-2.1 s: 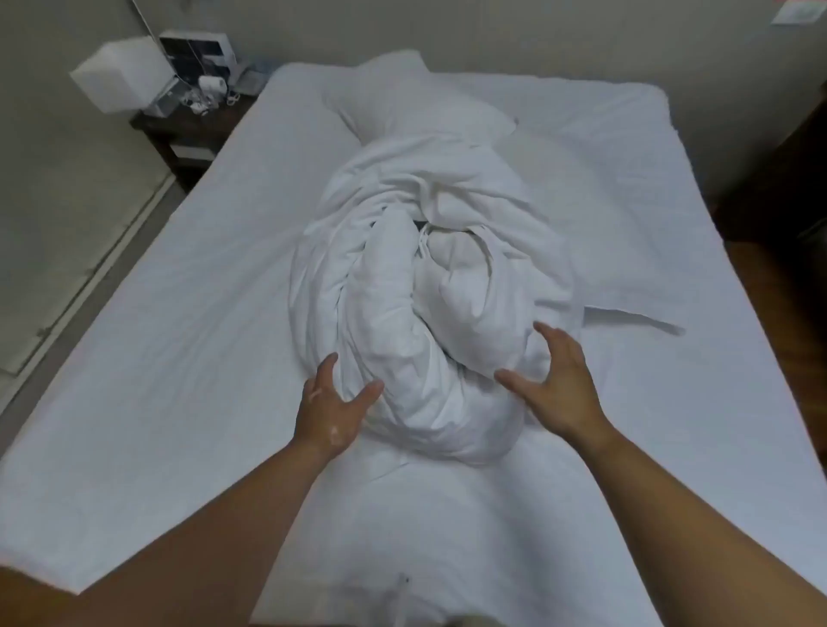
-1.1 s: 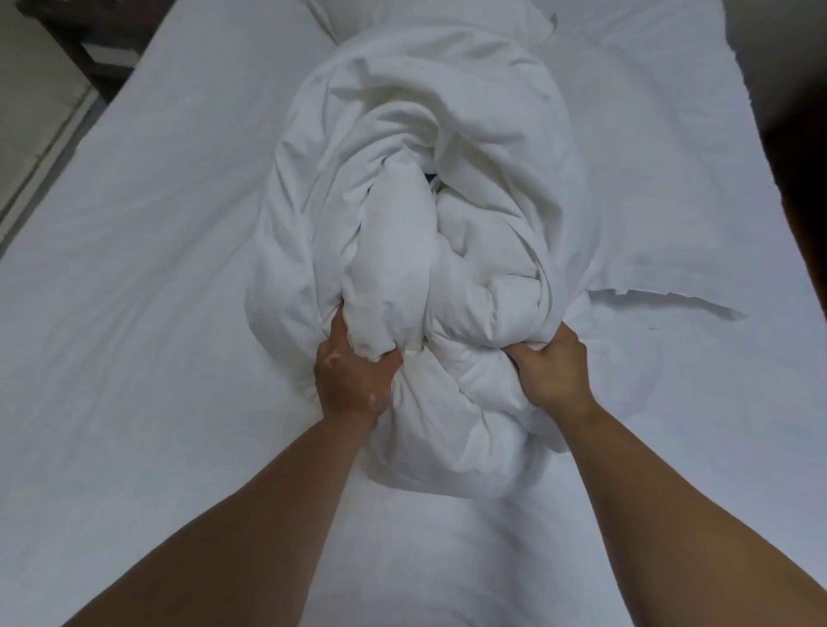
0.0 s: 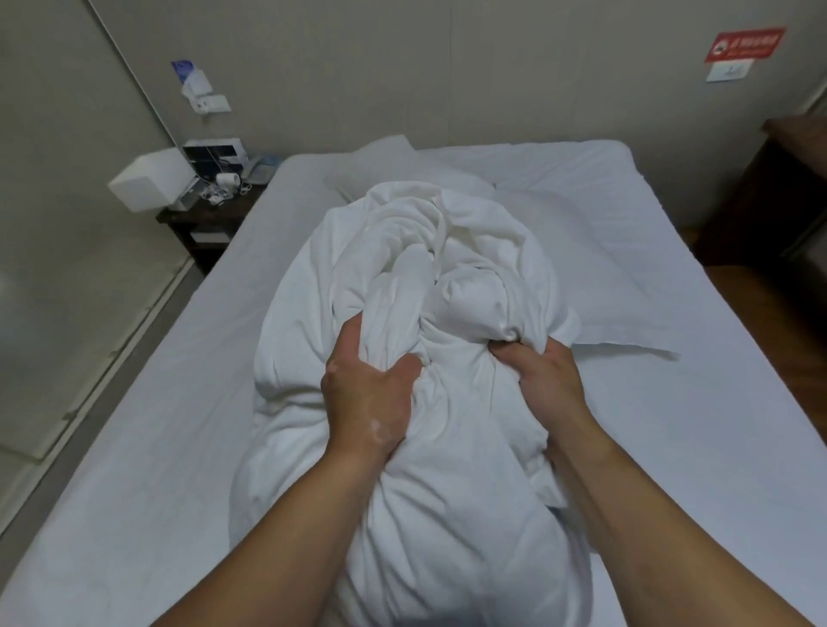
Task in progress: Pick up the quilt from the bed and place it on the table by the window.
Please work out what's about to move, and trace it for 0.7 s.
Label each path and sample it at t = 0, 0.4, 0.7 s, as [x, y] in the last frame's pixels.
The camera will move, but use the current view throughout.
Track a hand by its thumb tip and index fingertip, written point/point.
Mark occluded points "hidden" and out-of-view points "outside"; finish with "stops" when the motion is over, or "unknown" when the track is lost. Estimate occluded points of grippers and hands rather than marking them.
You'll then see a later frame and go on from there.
white quilt: [420, 388] [438, 387] [439, 374]
left hand: [418, 355]/[382, 316] [443, 372]/[416, 349] [458, 347]/[438, 332]
right hand: [494, 342]/[493, 333] [430, 415]/[489, 352] [450, 389]/[512, 345]

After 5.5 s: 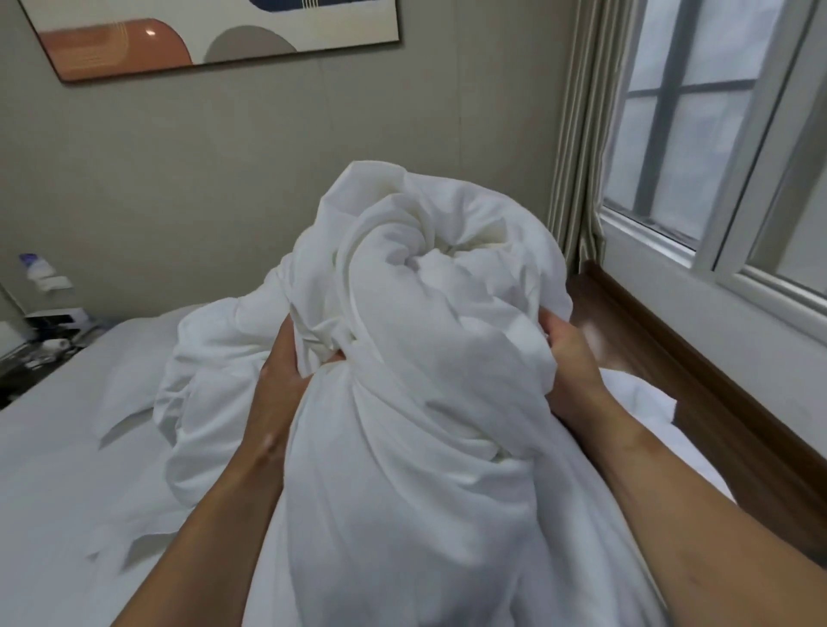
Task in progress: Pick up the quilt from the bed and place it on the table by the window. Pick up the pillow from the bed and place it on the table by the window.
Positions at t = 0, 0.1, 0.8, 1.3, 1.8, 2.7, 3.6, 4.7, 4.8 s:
white quilt: hidden hidden hidden hidden [599, 256] [592, 269] [589, 305] [512, 270] [512, 270]

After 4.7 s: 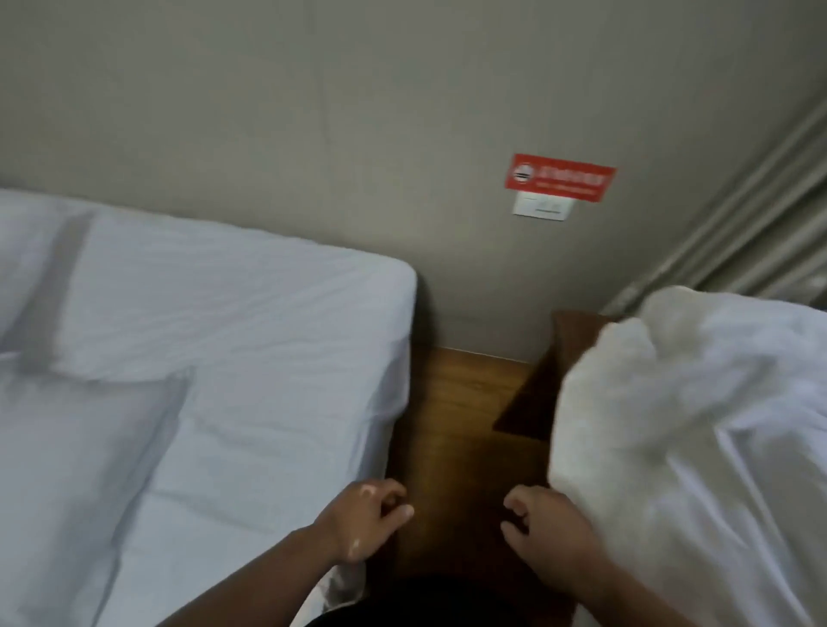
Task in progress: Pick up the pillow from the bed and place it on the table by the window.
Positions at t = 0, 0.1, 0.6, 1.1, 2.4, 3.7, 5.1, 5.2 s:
white pillow: [71, 485] [71, 485] [71, 485] [71, 485] [180, 498] [162, 437] outside outside
left hand: [413, 504]/[404, 492] [361, 506]/[357, 505] [188, 528]/[184, 539] [72, 546]/outside [216, 513]/[169, 504] outside outside outside
right hand: [499, 522]/[501, 507] [461, 498]/[461, 484] [310, 417]/[310, 413] [161, 411]/[131, 385] [278, 386]/[243, 368] [198, 342]/[212, 333] unknown

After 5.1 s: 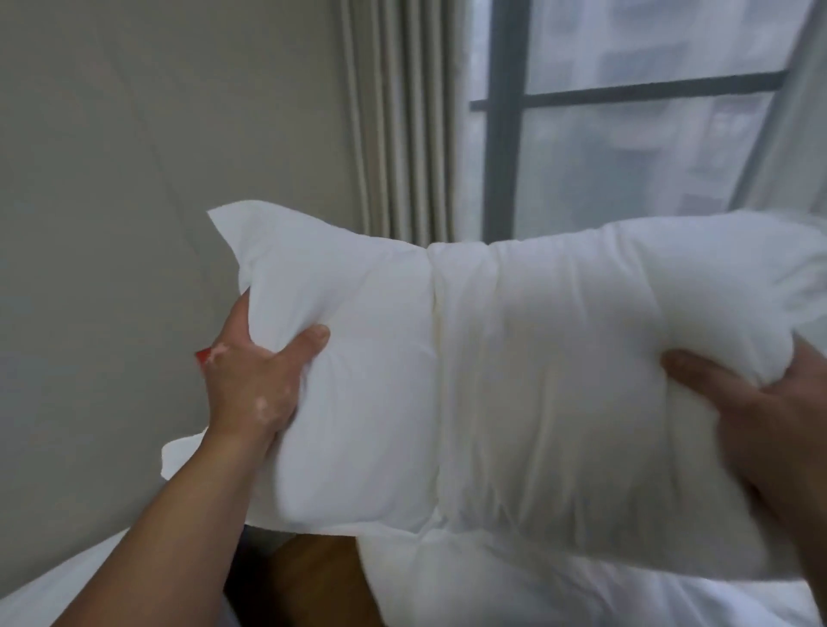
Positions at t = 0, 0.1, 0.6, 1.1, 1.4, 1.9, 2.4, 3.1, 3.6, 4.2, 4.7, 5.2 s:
white pillow: [517, 388] [582, 400] [618, 398] [535, 386] [533, 394] [504, 394] [443, 390] stops
left hand: [324, 324]/[262, 285] [381, 308]/[328, 265] [475, 272]/[440, 241] [483, 306]/[482, 293] [492, 327]/[491, 314] [451, 332]/[449, 319] [301, 549]/[283, 536] outside outside unknown
right hand: [668, 344]/[717, 330] [728, 378]/[781, 371] [814, 427]/outside [678, 406]/[730, 402] [645, 432]/[701, 426] [620, 426]/[656, 418] [382, 549]/[378, 527] outside outside unknown

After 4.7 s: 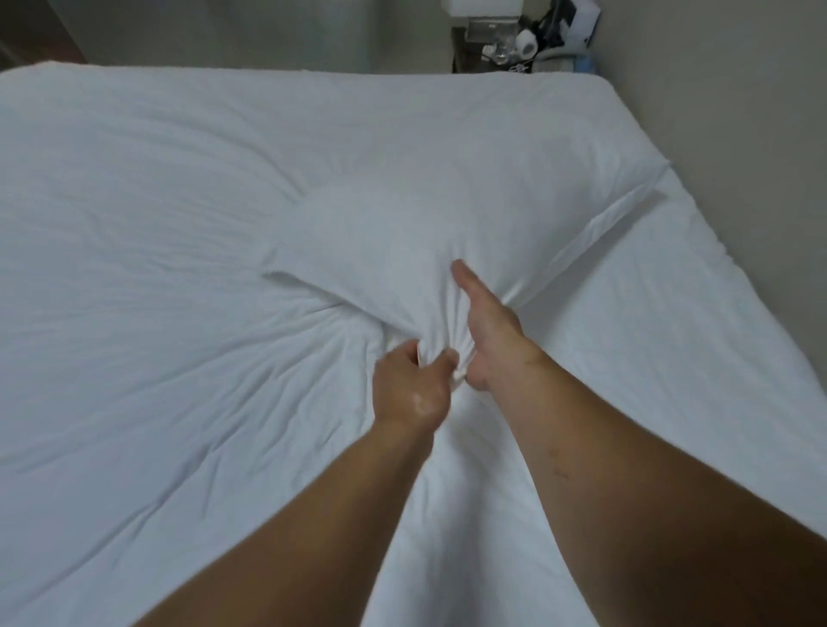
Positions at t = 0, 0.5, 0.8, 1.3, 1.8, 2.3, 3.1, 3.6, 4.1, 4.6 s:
white pillow: [465, 226] [544, 506] [565, 545] outside outside hidden hidden hidden hidden hidden
left hand: [450, 353]/[445, 367] [391, 478]/[362, 475] [406, 480]/[330, 420] outside outside/[356, 585] unknown
right hand: [447, 256]/[455, 301] outside outside/[600, 593] outside outside unknown

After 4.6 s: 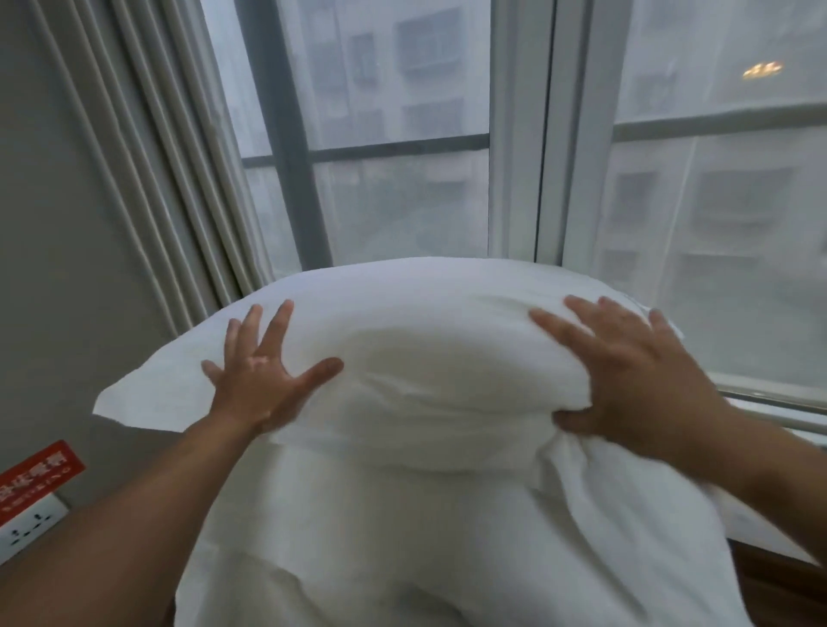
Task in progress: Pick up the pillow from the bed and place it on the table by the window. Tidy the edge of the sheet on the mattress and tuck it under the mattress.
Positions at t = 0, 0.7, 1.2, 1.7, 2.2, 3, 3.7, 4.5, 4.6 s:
white pillow: [426, 362] [427, 386] [266, 407] hidden hidden hidden hidden hidden hidden
left hand: [336, 358]/[285, 302] [328, 409]/[289, 363] outside outside outside outside outside outside outside
right hand: [554, 430]/[538, 309] [525, 492]/[535, 383] outside outside outside outside outside outside outside

